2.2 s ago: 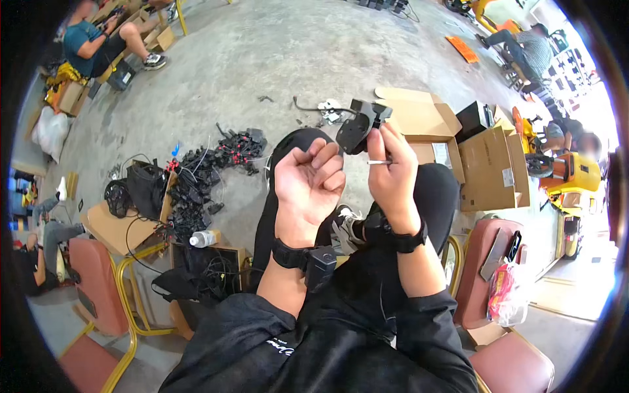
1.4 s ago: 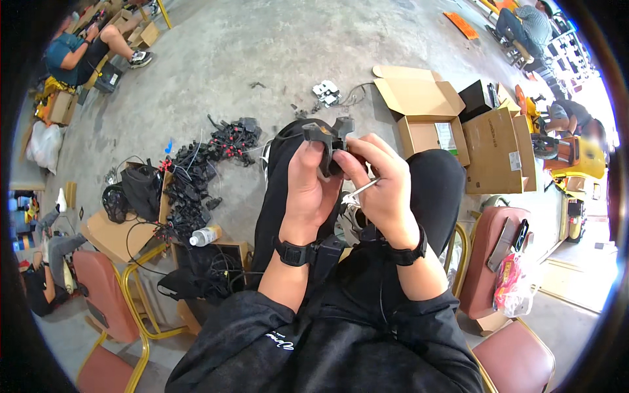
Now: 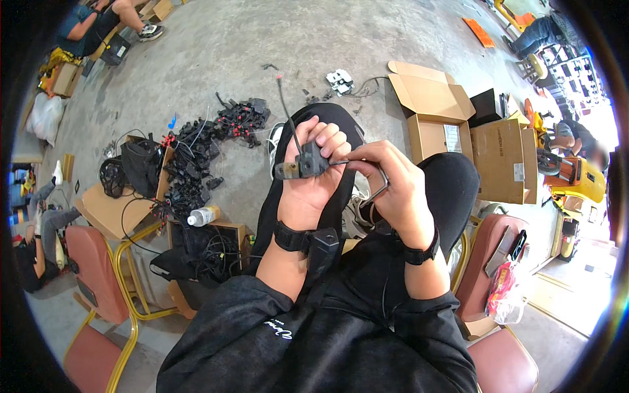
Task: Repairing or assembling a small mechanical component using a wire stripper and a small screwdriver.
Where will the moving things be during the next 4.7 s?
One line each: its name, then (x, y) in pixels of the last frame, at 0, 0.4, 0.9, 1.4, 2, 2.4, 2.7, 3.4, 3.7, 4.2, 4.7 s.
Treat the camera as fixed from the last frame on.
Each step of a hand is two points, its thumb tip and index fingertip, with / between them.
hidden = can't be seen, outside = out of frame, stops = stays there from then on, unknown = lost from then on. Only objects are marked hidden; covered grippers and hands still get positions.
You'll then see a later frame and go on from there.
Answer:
black brake lever housing with cable: (307, 162) (302, 157) (300, 156) (301, 156) (298, 150) (307, 158) (305, 161) (290, 181) (292, 176) (297, 156) (298, 156)
silver hex key: (379, 177) (364, 165) (356, 171) (365, 171) (367, 172) (361, 166) (363, 171) (352, 178) (346, 175) (350, 171) (362, 177)
small metal bolt: (337, 162) (333, 165) (327, 170) (333, 163) (331, 162) (329, 169) (327, 174) (322, 186) (321, 181) (319, 174) hidden
left hand: (312, 116)/(309, 141) (308, 123)/(304, 136) (301, 128)/(304, 137) (304, 131)/(306, 143) (299, 127)/(300, 144) (301, 117)/(310, 142) (295, 116)/(306, 141) (288, 112)/(290, 155) (295, 109)/(289, 150) (292, 116)/(300, 131) (301, 114)/(301, 133)
right hand: (357, 169)/(354, 157) (346, 180)/(350, 167) (341, 190)/(341, 178) (347, 181)/(351, 172) (346, 177)/(349, 166) (341, 178)/(344, 166) (342, 172)/(342, 159) (338, 206)/(337, 193) (334, 201)/(330, 189) (340, 195)/(334, 184) (334, 189)/(327, 169)

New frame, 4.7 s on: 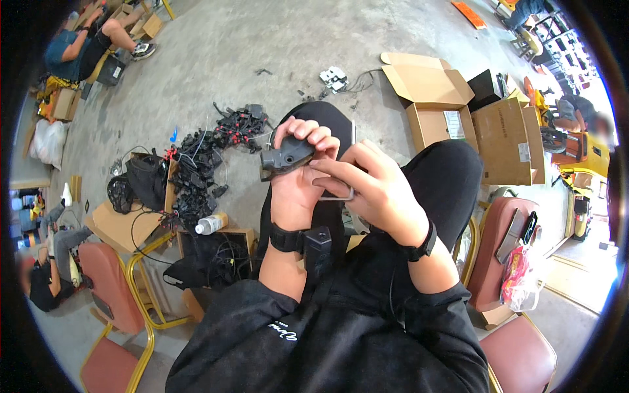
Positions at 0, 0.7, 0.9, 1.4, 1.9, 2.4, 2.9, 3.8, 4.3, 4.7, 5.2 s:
black brake lever housing with cable: (288, 157) (431, 172) (462, 157) (474, 159) (466, 175) hidden hidden hidden hidden hidden hidden
silver hex key: (352, 172) (436, 140) (457, 126) (468, 128) (430, 164) (413, 130) (407, 129) hidden hidden hidden (416, 141)
small dark ring-shaped part: hidden hidden hidden hidden hidden hidden hidden hidden hidden (318, 104) (346, 83)
left hand: (287, 116)/(288, 134) (379, 157)/(400, 164) (362, 159)/(391, 155) (279, 95)/(280, 97) (296, 95)/(293, 92) (321, 97)/(314, 93) (313, 105)/(309, 103) (303, 85)/(307, 90) (317, 94)/(316, 98) (323, 105)/(316, 103) (341, 79)/(346, 84)
right hand: (325, 187)/(315, 168) (413, 193)/(420, 151) (472, 166)/(460, 141) (495, 167)/(477, 142) (462, 191)/(450, 170) (425, 127)/(424, 125) (422, 122)/(421, 124) (439, 128)/(422, 136) (437, 129)/(422, 136) (438, 127)/(424, 134) (448, 132)/(443, 141)

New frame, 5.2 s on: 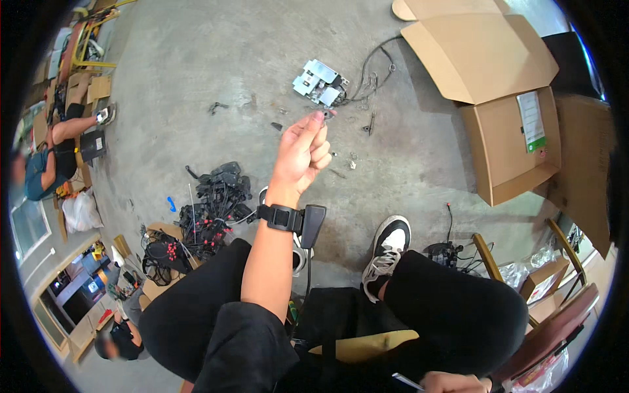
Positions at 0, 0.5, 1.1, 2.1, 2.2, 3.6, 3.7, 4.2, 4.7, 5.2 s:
silver hex key: (409, 382) outside outside outside outside hidden hidden hidden hidden hidden
small dark ring-shaped part: (327, 115) outside outside outside outside (225, 389) (225, 388) (233, 391) stops
left hand: (314, 113)/(329, 117) outside outside outside outside (218, 391)/(213, 375) (218, 389)/(213, 374) (222, 392)/(216, 382) (233, 392)/(229, 382) outside/(225, 386)
right hand: outside outside outside outside outside outside/(240, 386) outside/(241, 386) outside/(245, 385) outside/(249, 390) outside/(244, 381)

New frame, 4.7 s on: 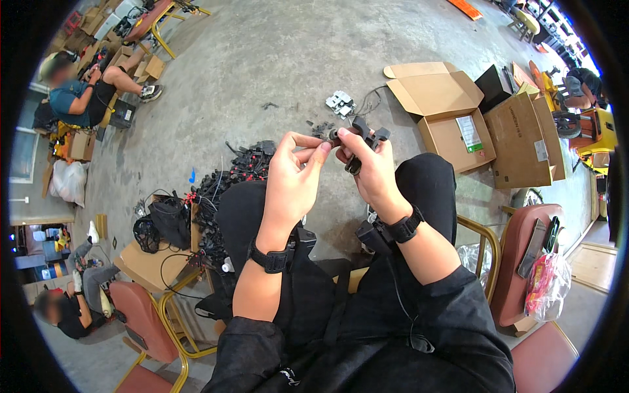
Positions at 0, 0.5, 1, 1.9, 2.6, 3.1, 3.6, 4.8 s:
black brake lever housing with cable: (364, 140) (364, 140) (359, 144) (364, 144) (363, 145) (359, 146) (353, 150) (363, 152)
silver hex key: hidden hidden (367, 112) (348, 117) (349, 118) (355, 117) (357, 121) (363, 113)
small dark ring-shaped part: (333, 139) (333, 138) (328, 140) (325, 144) (331, 151) stops
left hand: (325, 147)/(320, 147) (326, 146)/(319, 145) (319, 147)/(314, 143) (317, 144)/(312, 138) (319, 149)/(318, 141) (319, 152)/(318, 144) (315, 156)/(316, 151) (319, 150)/(322, 147)
right hand: (344, 131)/(341, 138) (339, 133)/(337, 136) (332, 145)/(335, 137) (335, 151)/(332, 140) (338, 161)/(335, 145) stops

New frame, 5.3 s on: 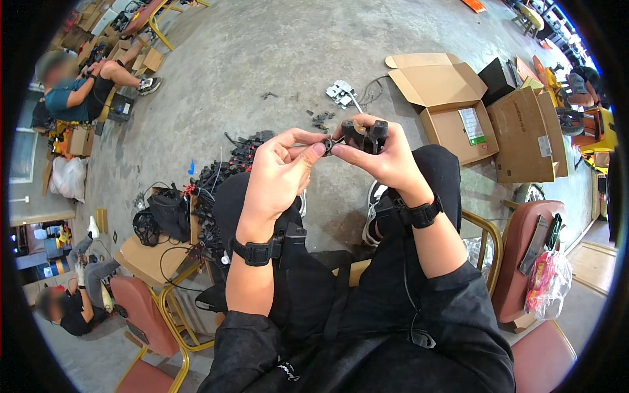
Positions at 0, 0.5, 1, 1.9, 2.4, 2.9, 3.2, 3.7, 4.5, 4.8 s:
black brake lever housing with cable: (365, 137) (365, 130) (355, 145) (359, 166) (350, 177) (345, 178) (347, 169) (338, 155) (337, 159) (342, 156)
silver hex key: (357, 104) hidden hidden (329, 185) hidden hidden hidden hidden hidden (314, 167)
small dark ring-shaped part: (327, 145) (318, 132) (325, 131) (341, 153) (338, 167) hidden hidden hidden hidden hidden
left hand: (322, 146)/(327, 143) (310, 136)/(320, 128) (316, 134)/(319, 123) (336, 159)/(338, 144) (329, 170)/(341, 158) (324, 166)/(336, 155) (326, 157)/(334, 144) (320, 144)/(321, 138) (320, 148)/(322, 141) (282, 121)/(294, 122)
right hand: (335, 155)/(341, 139) (349, 123)/(338, 122) (356, 104)/(328, 142) (346, 120)/(340, 167) (336, 138)/(324, 195) (338, 155)/(318, 192) (341, 145)/(335, 177) (339, 135)/(326, 162) (331, 146)/(326, 165) (344, 139)/(313, 166)

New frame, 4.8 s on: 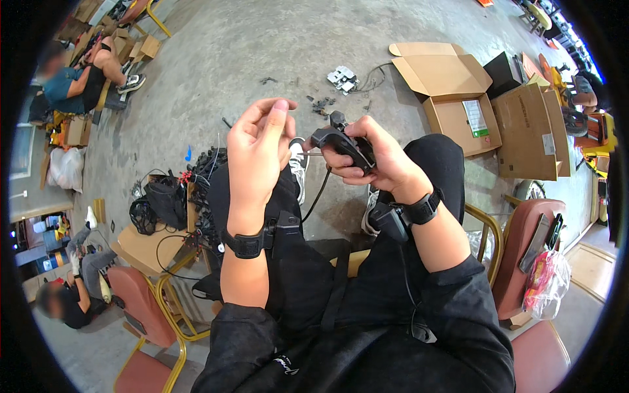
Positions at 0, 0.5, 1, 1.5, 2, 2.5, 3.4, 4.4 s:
black brake lever housing with cable: (344, 143) (360, 144) (358, 141) (347, 139) (334, 141) (334, 153) (343, 148) (344, 157)
silver hex key: (314, 154) (317, 162) (320, 170) hidden hidden hidden hidden hidden
small metal bolt: hidden hidden hidden (282, 121) (288, 101) (328, 115) hidden (334, 132)
left hand: (281, 105)/(293, 107) (335, 154)/(345, 127) (297, 123)/(316, 114) (277, 126)/(281, 110) (285, 110)/(305, 100) (319, 130)/(324, 119) (328, 128)/(336, 118) (321, 128)/(324, 122)
right hand: (346, 125)/(313, 153) (360, 117)/(334, 152) (359, 117)/(331, 152) (341, 133)/(339, 144) (320, 151)/(321, 145) (329, 125)/(320, 149) (339, 110)/(327, 141) (339, 113)/(341, 154)

